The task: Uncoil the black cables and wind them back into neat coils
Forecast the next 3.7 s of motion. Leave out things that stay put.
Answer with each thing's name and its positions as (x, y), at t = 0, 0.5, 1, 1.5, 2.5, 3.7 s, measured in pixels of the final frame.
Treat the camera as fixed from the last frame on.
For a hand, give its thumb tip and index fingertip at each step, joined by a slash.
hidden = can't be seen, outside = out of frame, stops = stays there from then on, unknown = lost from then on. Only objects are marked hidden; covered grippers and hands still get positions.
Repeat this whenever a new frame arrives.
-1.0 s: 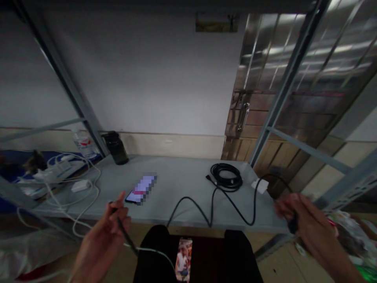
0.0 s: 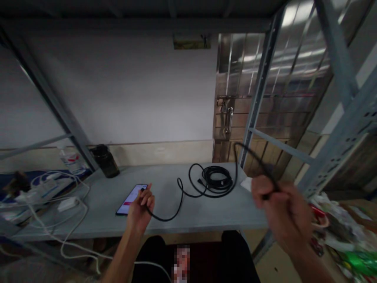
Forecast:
black cable: (196, 187) (175, 204) (174, 203) (174, 202) (175, 194) (171, 190)
black cable: (216, 178) (216, 178) (216, 178) (216, 178) (216, 178) (218, 170)
left hand: (144, 192)/(147, 183) (167, 191)/(167, 193) (169, 194)/(163, 189) (168, 195)/(162, 190) (182, 202)/(181, 197) (181, 200)/(180, 196)
right hand: (251, 193)/(240, 196) (183, 215)/(178, 214) (181, 211)/(180, 198) (174, 227)/(181, 196) (192, 203)/(188, 191) (224, 169)/(223, 171)

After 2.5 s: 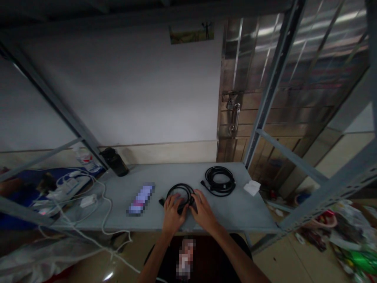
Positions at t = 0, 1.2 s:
right hand: (195, 206)/(192, 195) (226, 177)/(225, 178)

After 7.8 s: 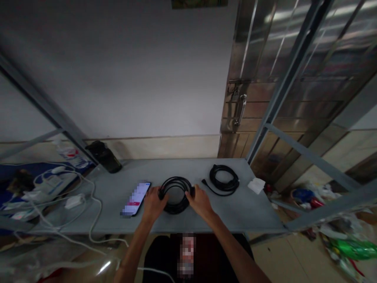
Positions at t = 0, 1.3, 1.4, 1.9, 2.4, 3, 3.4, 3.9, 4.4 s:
black cable: (224, 179) (224, 179) (224, 179) (225, 179) (226, 178) (226, 178) (227, 176) (235, 164) (223, 173)
left hand: (165, 194)/(163, 189) (179, 199)/(178, 205) (179, 199)/(178, 205) (180, 200)/(178, 200) (184, 205)/(181, 201) (183, 203)/(180, 198) (182, 202)/(179, 197) stops
right hand: (186, 192)/(190, 188) (189, 199)/(193, 190) (203, 192)/(206, 182) (218, 189)/(219, 187) (220, 187)/(220, 187) (219, 187)/(220, 187) (223, 186)/(221, 188) (242, 161)/(238, 164) (228, 168)/(226, 173)

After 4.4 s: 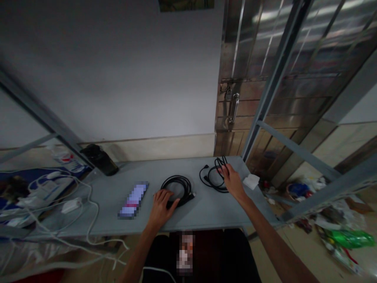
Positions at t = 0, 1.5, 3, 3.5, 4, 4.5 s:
black cable: (217, 171) (217, 169) (205, 200) (212, 210) (211, 211) (196, 210)
left hand: (177, 200)/(175, 196) (189, 191)/(190, 185) (183, 187)/(183, 186) (196, 192)/(193, 189) (204, 191)/(206, 193) (186, 193)/(192, 199)

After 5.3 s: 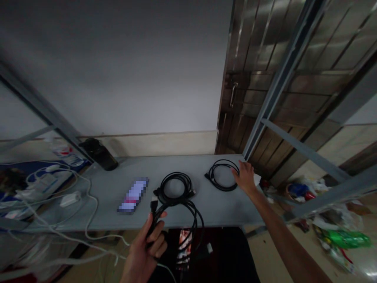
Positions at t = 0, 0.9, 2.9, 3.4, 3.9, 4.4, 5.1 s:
black cable: (181, 226) (205, 228) hidden hidden (204, 242) (192, 230) (174, 185)
left hand: (153, 215)/(164, 216) (198, 218)/(199, 214) unknown
right hand: (232, 165)/(235, 165) (210, 257)/(204, 234) unknown

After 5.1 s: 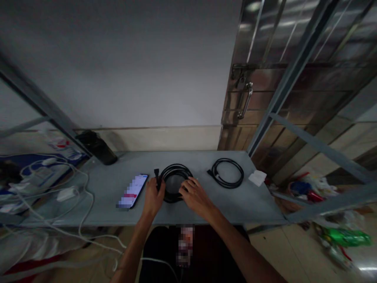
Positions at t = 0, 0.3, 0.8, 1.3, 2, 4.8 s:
black cable: (227, 173) (227, 173) (227, 173) (228, 175) (228, 176) (216, 209)
right hand: (179, 196)/(180, 193) (174, 204)/(178, 192) (180, 201)/(180, 187) (218, 186)/(224, 182) (214, 177)/(216, 178) (273, 249)/(257, 253)

